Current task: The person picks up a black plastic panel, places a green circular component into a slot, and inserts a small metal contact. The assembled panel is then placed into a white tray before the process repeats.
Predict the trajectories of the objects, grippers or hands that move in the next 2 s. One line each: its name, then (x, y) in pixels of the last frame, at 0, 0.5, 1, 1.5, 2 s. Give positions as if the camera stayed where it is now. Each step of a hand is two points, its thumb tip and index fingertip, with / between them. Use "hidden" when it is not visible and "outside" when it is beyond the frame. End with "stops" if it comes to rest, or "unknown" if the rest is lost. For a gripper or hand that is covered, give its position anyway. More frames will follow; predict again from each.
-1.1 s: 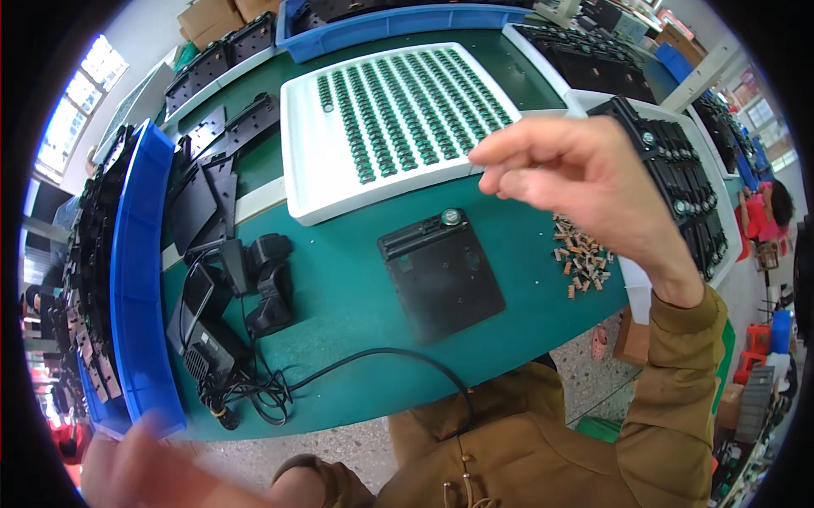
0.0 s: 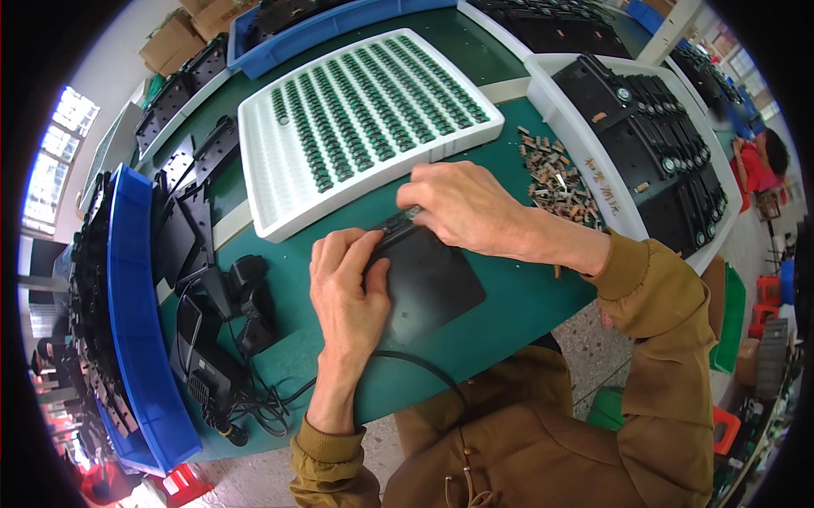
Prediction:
small metal contact: hidden hidden hidden (493, 238) (477, 243)
right hand: (419, 217)/(413, 207) (490, 219)/(484, 207) (535, 232)/(531, 230) (495, 232)/(482, 229) (482, 250)/(466, 237)

